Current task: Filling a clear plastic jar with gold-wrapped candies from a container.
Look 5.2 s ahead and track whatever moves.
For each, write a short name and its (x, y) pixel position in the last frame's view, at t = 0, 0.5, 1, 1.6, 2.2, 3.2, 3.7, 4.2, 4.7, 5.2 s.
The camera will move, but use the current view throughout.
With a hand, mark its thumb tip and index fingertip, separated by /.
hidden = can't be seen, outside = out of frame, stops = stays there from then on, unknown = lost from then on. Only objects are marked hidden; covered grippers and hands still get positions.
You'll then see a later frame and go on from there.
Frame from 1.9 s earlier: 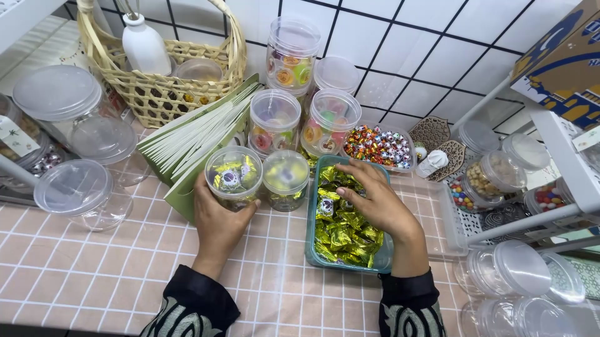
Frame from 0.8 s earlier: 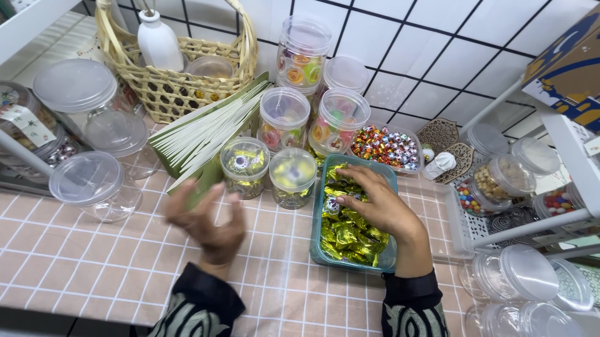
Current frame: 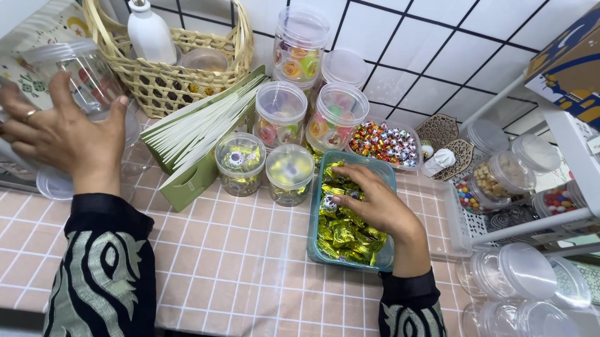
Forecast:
tall clear plastic jar: (82, 82) (78, 74) (70, 60) (81, 89) (268, 231) (319, 184) (311, 191) (315, 197) (315, 197) (317, 193)
translucent round jar lid: (60, 51) (56, 48) (52, 50) (84, 67) (270, 186) (356, 182) (348, 201) (355, 196) (354, 197) (364, 190)
left hand: (123, 94)/(66, 81) (118, 83)/(57, 53) (107, 61)/(60, 38) (121, 78)/(71, 68) (261, 198)/(242, 125) (313, 225)/(290, 148) (268, 218)/(294, 148) (243, 200)/(302, 162) (255, 198)/(293, 158) (285, 213)/(299, 163)
right hand: (333, 198)/(331, 170) (331, 199)/(330, 170) (332, 201)/(330, 171) (330, 202)/(329, 171) (336, 188)/(337, 162) (329, 198)/(356, 146) (310, 231)/(339, 163) (326, 225)/(352, 155) (326, 224)/(350, 156) (340, 217)/(355, 151)

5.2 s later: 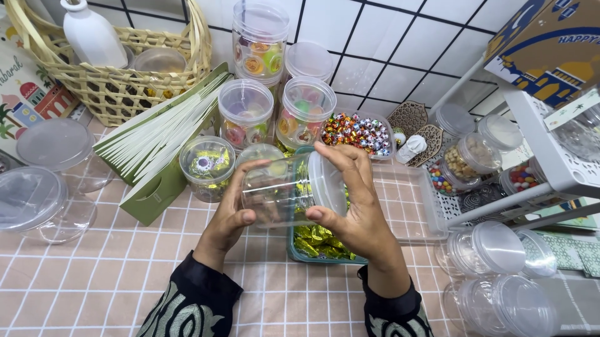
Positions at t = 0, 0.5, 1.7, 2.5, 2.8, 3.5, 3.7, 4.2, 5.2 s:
tall clear plastic jar: (281, 192) (262, 186) (263, 199) (268, 204) (272, 207) (279, 213) (282, 212) (289, 212) (274, 205)
translucent round jar lid: (327, 185) (401, 164) (383, 195) stops
gold-wrapped candy: hidden hidden hidden hidden hidden (305, 213) (297, 214) (285, 204) (266, 210)
left hand: (252, 215)/(267, 161) (200, 183)/(269, 171) (204, 217)/(259, 169) (204, 227)/(259, 167) (214, 220)/(263, 164) (236, 231)/(271, 174) (238, 230)/(269, 172) (252, 235)/(270, 173) (222, 215)/(262, 164)
right hand: (308, 215)/(319, 145) (379, 180)/(399, 143) (308, 210)/(298, 191) (310, 242)/(300, 206) (303, 222)/(301, 203) (332, 225)/(318, 222) (325, 231)/(314, 234) (312, 213)/(309, 193) (326, 188)/(319, 185)

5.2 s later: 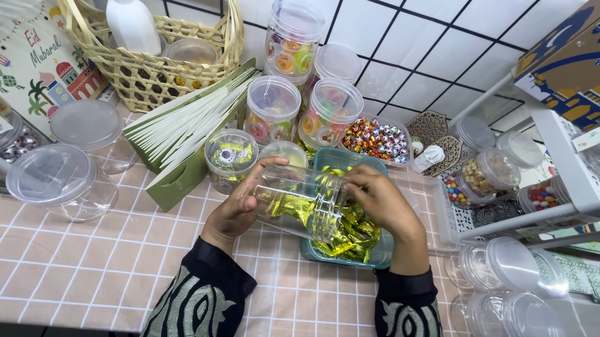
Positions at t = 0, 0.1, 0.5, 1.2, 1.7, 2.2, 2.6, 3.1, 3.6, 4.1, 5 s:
tall clear plastic jar: (299, 202) (299, 203) (300, 204) (301, 203) (301, 205) (303, 201) (306, 202) (302, 197) (305, 200) (302, 192) (314, 205)
gold-wrapped candy: hidden hidden hidden (357, 198) (363, 208) (301, 218) (295, 220) (288, 213) (290, 215) hidden hidden
gold-wrapped candy: hidden hidden hidden hidden hidden hidden hidden hidden (352, 188) (355, 185) (308, 216)
left hand: (252, 207)/(288, 161) (252, 206)/(288, 160) (253, 210)/(291, 165) (252, 210)/(289, 163) (254, 212)/(292, 165) (263, 221)/(291, 164) (270, 220)/(294, 164) (258, 209)/(288, 158) (260, 212)/(289, 160) (260, 215)/(277, 147) (283, 241)/(294, 169)
right hand: (347, 190)/(339, 186) (349, 187)/(345, 182) (341, 213)/(330, 188) (350, 210)/(346, 206) (377, 217)/(378, 210) (332, 228)/(325, 223) (334, 213)/(326, 207) (348, 204)/(344, 180) (354, 196)/(346, 173) (378, 197)/(363, 176) (329, 225)/(334, 215)

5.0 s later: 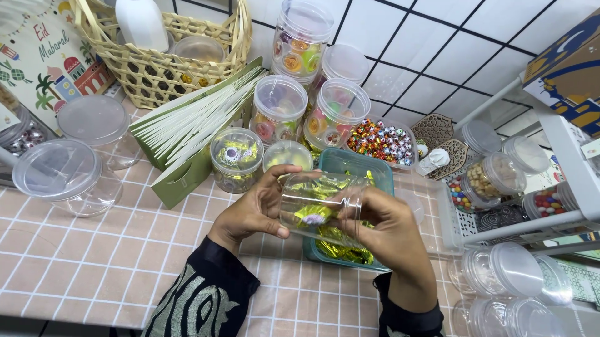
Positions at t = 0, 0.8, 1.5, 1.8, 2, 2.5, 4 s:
tall clear plastic jar: (321, 206) (308, 204) (308, 195) (307, 198) (304, 193) (326, 206) (325, 207)
gold-wrapped candy: hidden hidden hidden (380, 198) (398, 201) (336, 208) hidden
left hand: (288, 242)/(301, 170) (269, 216)/(282, 160) (258, 206)/(276, 151) (263, 215)/(284, 150) (264, 206)/(280, 153) (294, 232)/(301, 172) (296, 240)/(295, 173)
right hand: (335, 226)/(341, 217) (376, 219)/(367, 223) (351, 220)/(342, 198) (391, 208)/(383, 190) (404, 212)/(408, 191) (348, 216)/(350, 189) (345, 222)/(339, 212)

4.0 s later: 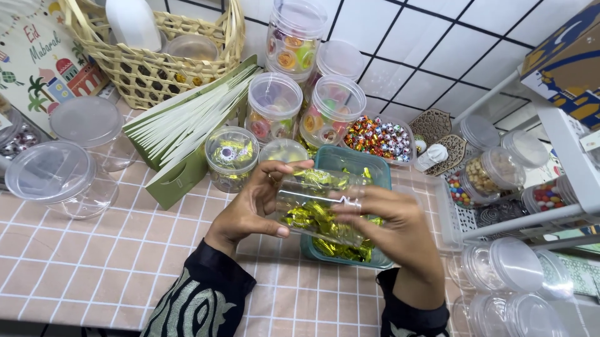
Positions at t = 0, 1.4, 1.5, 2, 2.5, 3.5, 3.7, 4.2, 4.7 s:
tall clear plastic jar: (320, 205) (307, 201) (311, 202) (316, 203) (317, 202) (306, 198) (306, 199) (307, 198) (315, 212)
gold-wrapped candy: hidden (360, 209) (343, 201) (320, 206) (314, 201) hidden hidden hidden hidden
gold-wrapped candy: hidden hidden hidden hidden hidden hidden hidden (391, 203) (327, 201)
left hand: (291, 238)/(289, 171) (265, 211)/(283, 160) (269, 214)/(283, 162) (277, 220)/(287, 165) (282, 225)/(288, 163) (268, 222)/(272, 160) (269, 223)/(272, 159) (261, 216)/(276, 160) (269, 219)/(292, 171)
right hand: (340, 219)/(333, 209) (377, 213)/(383, 212) (360, 209)/(363, 206) (347, 218)/(318, 199) (330, 201)/(326, 194) (332, 224)/(320, 211) (321, 229)/(314, 217) (422, 203)/(419, 197) (346, 221)/(349, 226)

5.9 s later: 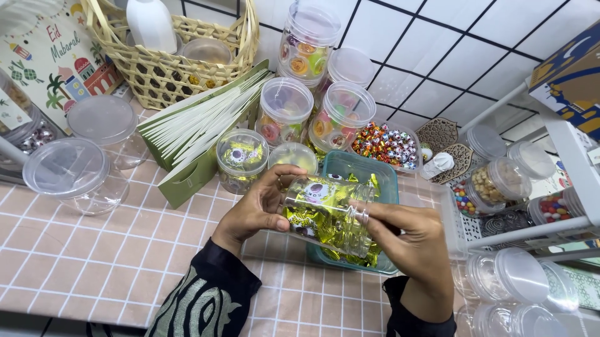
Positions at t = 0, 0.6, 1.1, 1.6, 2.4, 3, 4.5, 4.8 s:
tall clear plastic jar: (327, 213) (321, 212) (300, 194) (309, 205) (315, 219) (310, 213) (312, 215) (312, 218)
gold-wrapped candy: (317, 193) (307, 185) hidden hidden hidden hidden hidden hidden
gold-wrapped candy: hidden hidden hidden (370, 211) (339, 215) (330, 219) (336, 218) (324, 225)
left hand: (287, 226)/(303, 173) (279, 212)/(301, 167) (247, 204)/(278, 160) (259, 214)/(286, 168) (273, 206)/(302, 183) (264, 194)/(295, 173) (271, 196)/(298, 179) (275, 199)/(301, 183)
right hand: (364, 219)/(357, 205) (356, 217)/(343, 199) (326, 235)/(327, 226) (380, 212)/(375, 205) (353, 204)/(348, 197) (374, 199)/(374, 181) (352, 218)/(355, 218) (343, 222)/(341, 222)

